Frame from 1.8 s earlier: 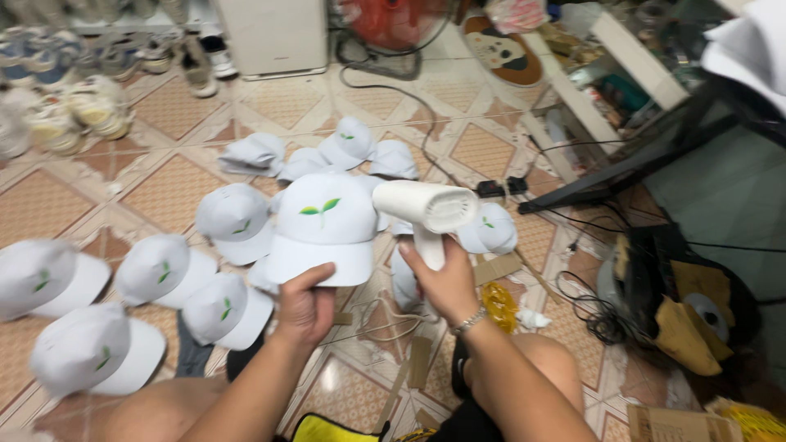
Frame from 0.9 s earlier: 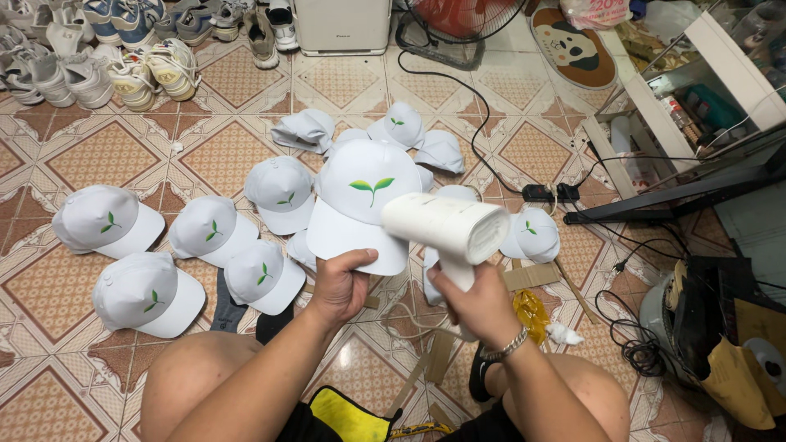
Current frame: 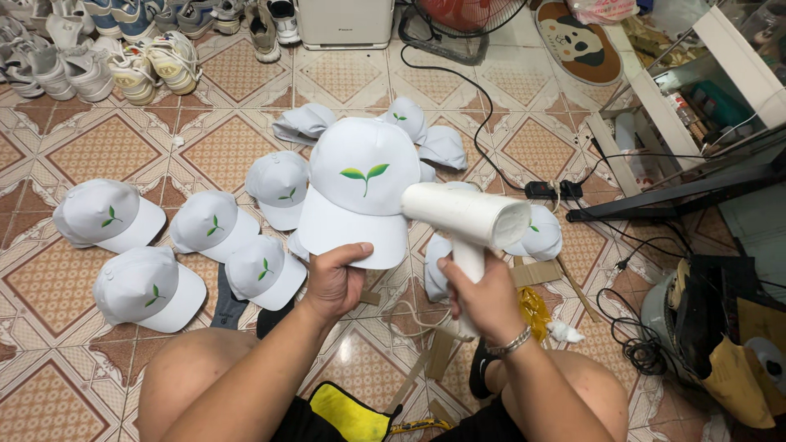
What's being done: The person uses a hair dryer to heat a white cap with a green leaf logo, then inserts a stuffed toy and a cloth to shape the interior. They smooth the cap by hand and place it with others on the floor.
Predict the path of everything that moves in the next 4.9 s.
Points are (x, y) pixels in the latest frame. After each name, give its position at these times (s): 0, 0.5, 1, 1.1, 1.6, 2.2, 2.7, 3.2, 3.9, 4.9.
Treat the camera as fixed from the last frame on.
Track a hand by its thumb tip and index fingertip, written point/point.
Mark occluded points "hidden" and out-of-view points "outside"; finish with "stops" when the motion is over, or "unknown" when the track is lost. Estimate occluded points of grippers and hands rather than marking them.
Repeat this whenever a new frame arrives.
white cap with green leaf logo: (359, 190) (357, 185) (392, 236) (399, 246) (401, 224) (360, 207) (360, 211) (357, 206) stops
white handheld dryer/steamer: (465, 223) (453, 237) (573, 194) (545, 193) (512, 207) (464, 232) (449, 243) (473, 222) (465, 234) (476, 240)
left hand: (366, 248)/(360, 207) (350, 245)/(351, 203) (272, 194)/(356, 201) (272, 200)/(363, 207) (380, 239)/(381, 232) (355, 227)/(355, 218) (359, 231)/(356, 216) (356, 231)/(357, 220) (355, 232)/(364, 226) (350, 229)/(353, 214)
right hand: (439, 267)/(447, 266) (436, 279)/(444, 268) (522, 222)/(522, 223) (507, 227)/(501, 232) (473, 234)/(475, 233) (452, 283)/(461, 256) (451, 286)/(454, 246) (464, 279)/(472, 265) (459, 284)/(467, 257) (474, 291)/(482, 268)

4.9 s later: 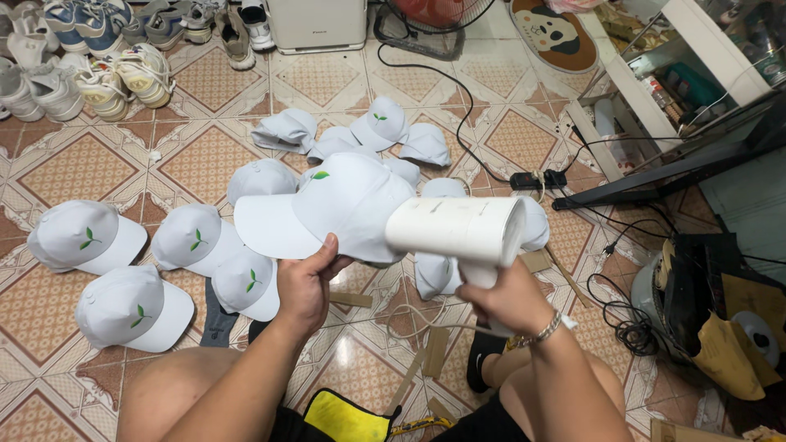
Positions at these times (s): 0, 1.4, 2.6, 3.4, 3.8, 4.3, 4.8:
white cap with green leaf logo: (336, 209) (332, 194) (401, 222) (356, 203) (347, 204) stops
white handheld dryer/steamer: (459, 237) (450, 230) (501, 205) (477, 220) (459, 230) (428, 257) (456, 230)
watermelon plush toy: hidden hidden (385, 265) (359, 253) (355, 258) (343, 264) (356, 263)
left hand: (329, 234)/(333, 219) (307, 233)/(316, 215) (339, 238)/(362, 213) (338, 243)/(329, 206) (335, 245)/(320, 206) (334, 246)/(326, 208) (338, 249)/(326, 212)
right hand: (460, 288)/(467, 264) (438, 284)/(447, 265) (464, 223)/(442, 217) (450, 273)/(462, 260) (449, 285)/(452, 258) (442, 300)/(435, 259) (452, 292)/(453, 266)

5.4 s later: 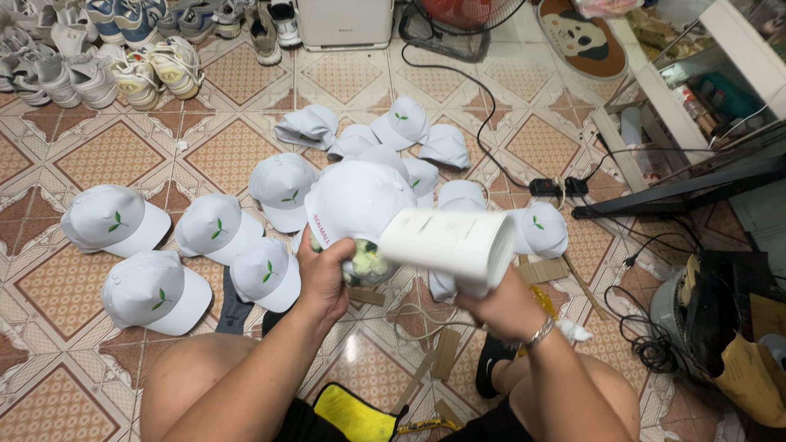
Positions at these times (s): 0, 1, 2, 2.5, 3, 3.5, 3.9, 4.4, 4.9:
white cap with green leaf logo: (359, 205) (362, 207) (359, 208) (347, 207) (344, 204) (343, 199) (344, 201) (349, 195) (354, 198)
white handheld dryer/steamer: (450, 247) (450, 252) (445, 249) (450, 235) (427, 270) (455, 241) (441, 251) (426, 268) (471, 235)
watermelon plush toy: (367, 262) (365, 265) (362, 258) (344, 250) (331, 254) (335, 249) (335, 247) (335, 250) (345, 252)
left hand: (351, 246)/(341, 210) (348, 249)/(342, 215) (345, 243)/(337, 216) (327, 240)/(340, 231) (317, 237)/(332, 225) (315, 237)/(331, 222) (318, 235)/(333, 221) (326, 235)/(336, 224) (332, 238)/(342, 226)
right hand: (454, 300)/(454, 258) (458, 303)/(456, 274) (455, 297)/(456, 253) (442, 292)/(446, 259) (439, 307)/(438, 270) (439, 299)/(447, 266) (433, 304)/(438, 282) (435, 311)/(437, 279) (446, 293)/(454, 281)

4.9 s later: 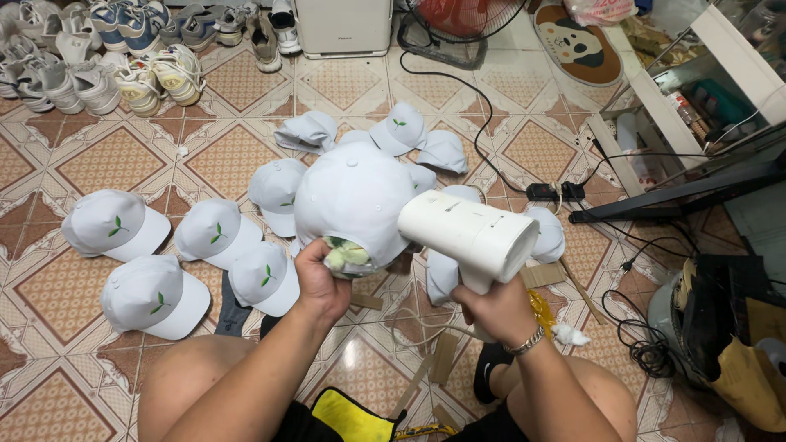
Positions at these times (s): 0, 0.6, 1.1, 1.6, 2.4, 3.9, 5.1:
white cap with green leaf logo: (355, 203) (356, 209) (342, 211) (311, 202) (352, 266) (435, 244) (489, 208)
white handheld dryer/steamer: (469, 239) (456, 260) (483, 231) (392, 328) (394, 357) stops
watermelon plush toy: (346, 255) (328, 271) (303, 280) (283, 274) hidden hidden (460, 213)
brown patterned cloth: hidden hidden hidden (366, 274) (352, 360) hidden (439, 274)
left hand: (333, 241)/(343, 230) (320, 245)/(340, 221) (296, 247)/(324, 225) (261, 251)/(280, 225) (277, 251)/(313, 237) (404, 272)/(416, 268) (416, 277)/(429, 251)
right hand: (445, 296)/(453, 285) (452, 313)/(460, 298) (467, 274)/(480, 261) (409, 347)/(416, 341) (400, 257)/(378, 265) (476, 275)/(447, 259) (511, 230)/(514, 220)

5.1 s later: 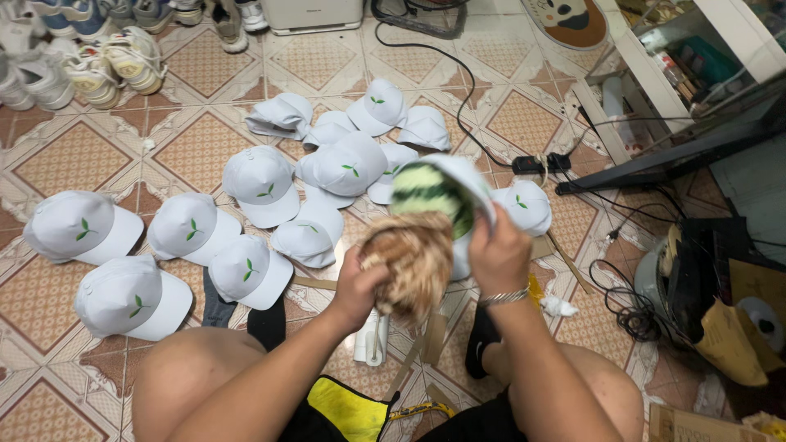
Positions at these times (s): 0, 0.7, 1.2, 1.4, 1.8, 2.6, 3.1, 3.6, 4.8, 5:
white cap with green leaf logo: (457, 190) (407, 229) (441, 241) (488, 209) (428, 219) (264, 285) (285, 280) (312, 264) outside (391, 441)
watermelon plush toy: (430, 196) (369, 251) (371, 250) (379, 294) (347, 312) (347, 312) (347, 312) (347, 312) hidden hidden
brown patterned cloth: (411, 262) hidden hidden hidden (400, 369) stops
green cloth: hidden hidden (432, 260) (457, 264) (415, 315) stops
cardboard strip: (434, 336) (434, 336) (434, 336) (434, 336) (434, 336) (434, 336) (424, 342) (412, 328) outside outside
left hand: (386, 268)/(398, 239) (416, 275)/(404, 239) (400, 289)/(401, 282) (386, 337)/(391, 318) (397, 331)/(387, 261) (238, 297)/(243, 268) (267, 300)/(261, 271) (285, 313)/(293, 262) outside outside
right hand: (480, 212)/(483, 201) (446, 260)/(444, 242) (466, 242)/(470, 234) (508, 224)/(512, 213) (471, 265)/(454, 246) (449, 409)/(450, 399) (443, 422)/(442, 418) (424, 351)/(424, 330) outside outside

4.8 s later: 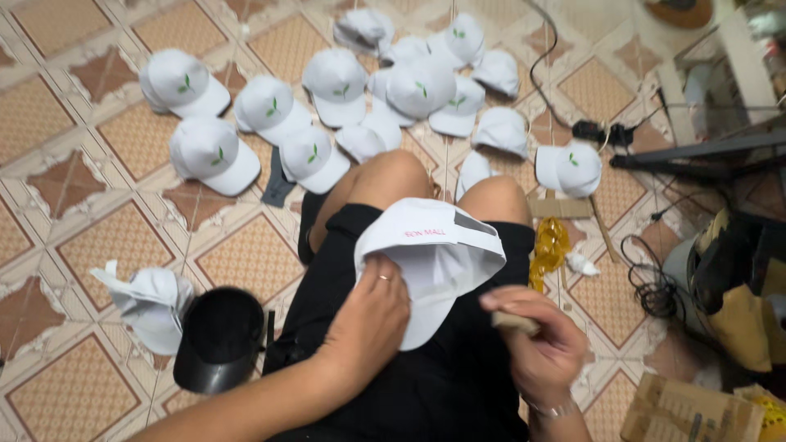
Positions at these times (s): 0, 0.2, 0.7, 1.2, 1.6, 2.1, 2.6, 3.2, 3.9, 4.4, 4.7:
white cap with green leaf logo: (425, 264) (419, 257) (433, 267) (428, 277) (428, 279) (428, 278) (429, 280) (429, 274) (443, 268) (424, 264) (456, 268)
cardboard strip: (516, 323) (429, 261) (430, 262) (432, 263) (435, 277) (433, 264) (437, 283) (441, 283) (446, 282) hidden hidden
left hand: (406, 309)/(387, 279) (387, 294)/(372, 269) (402, 306)/(401, 297) (411, 299)/(398, 297) (408, 295)/(396, 295) (411, 299)/(403, 296) (404, 289)/(406, 279) (389, 286)/(346, 231) (395, 284)/(342, 224) (401, 278)/(337, 222) (403, 287)/(362, 232)
right hand: (502, 320)/(502, 310) (432, 275)/(425, 267) (421, 274)/(411, 250) (434, 293)/(414, 266) (428, 303)/(414, 296) (407, 280)/(400, 265) (412, 295)/(396, 276) (397, 310)/(394, 289) (444, 326)/(453, 318) (440, 318)/(457, 304) (465, 295)/(468, 281)

